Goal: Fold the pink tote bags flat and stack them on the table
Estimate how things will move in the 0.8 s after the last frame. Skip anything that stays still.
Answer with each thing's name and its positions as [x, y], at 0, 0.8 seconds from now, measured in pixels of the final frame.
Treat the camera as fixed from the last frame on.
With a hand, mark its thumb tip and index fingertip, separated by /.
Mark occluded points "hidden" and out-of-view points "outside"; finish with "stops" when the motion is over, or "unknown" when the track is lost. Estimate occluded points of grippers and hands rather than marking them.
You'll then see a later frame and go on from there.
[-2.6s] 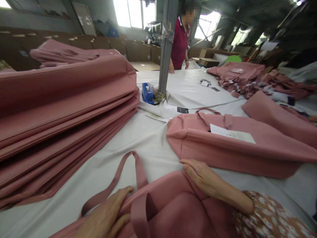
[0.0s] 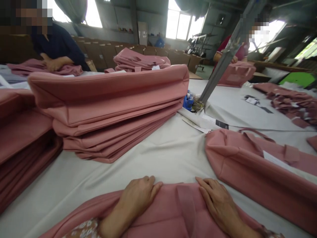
pink tote bag: [171, 215] outside
right hand: [202, 189]/[196, 178] outside

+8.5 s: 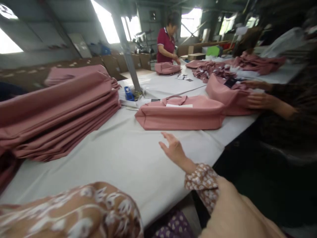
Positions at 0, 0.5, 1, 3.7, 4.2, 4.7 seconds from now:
pink tote bag: [181, 114] [182, 112] [174, 111] [114, 179] [94, 191] [99, 191]
right hand: [159, 143]/[159, 133] [177, 115]/[178, 113] [180, 113]/[179, 112] unknown

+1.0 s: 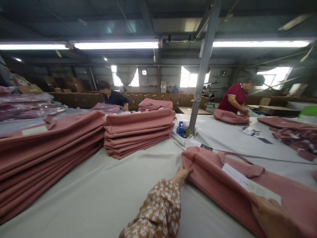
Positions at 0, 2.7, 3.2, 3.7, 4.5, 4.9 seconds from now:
pink tote bag: [245, 192] [135, 236] outside outside [105, 225] [138, 215]
left hand: [193, 167]/[191, 166] [49, 232]/[49, 210] outside/[70, 210] outside outside outside

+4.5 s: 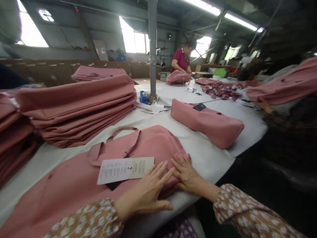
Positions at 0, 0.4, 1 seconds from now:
pink tote bag: [106, 178] [131, 160] [135, 159]
left hand: [171, 213]/[172, 173] [171, 193]/[175, 173] [172, 191]/[176, 171]
right hand: [175, 185]/[168, 170] [195, 149]/[191, 151] [181, 154]/[186, 154]

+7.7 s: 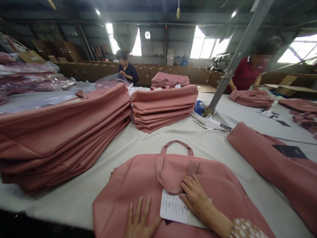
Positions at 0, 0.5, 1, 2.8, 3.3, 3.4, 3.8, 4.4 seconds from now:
pink tote bag: [178, 198] [178, 200] [181, 195] [179, 172] [187, 169] [193, 172] [188, 176] [183, 174]
left hand: [151, 222]/[161, 211] [152, 223]/[154, 203] [118, 192]/[105, 179] [173, 161]/[177, 156] [185, 169]/[200, 161] [184, 172]/[202, 173] [185, 165]/[188, 171] [178, 164]/[177, 167]
right hand: [182, 191]/[180, 186] [184, 202]/[180, 193] [179, 224]/[178, 203] [203, 166]/[201, 158] [217, 168]/[214, 168] [224, 167]/[219, 168] [225, 173]/[230, 179] [219, 162]/[220, 163]

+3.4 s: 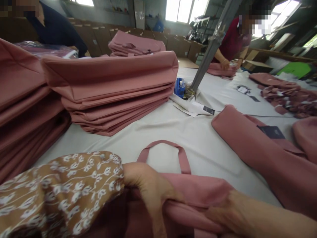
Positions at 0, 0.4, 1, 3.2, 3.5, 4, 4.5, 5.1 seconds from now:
pink tote bag: [178, 215] [171, 205] [164, 200] [159, 202] [162, 193] [163, 194] [161, 202] [155, 187]
left hand: outside/[194, 214] [166, 195]/[171, 195] [155, 187]/[155, 186] [142, 178]/[125, 181] [147, 166]/[135, 170] [140, 165]/[131, 172] [142, 176]/[130, 172] [140, 165]/[131, 166]
right hand: [225, 194]/[214, 185] [219, 185]/[223, 187] [210, 166]/[209, 164] [154, 172]/[158, 171] [184, 167]/[189, 175] [191, 172]/[196, 179] [195, 176]/[204, 180] [184, 160]/[186, 153]

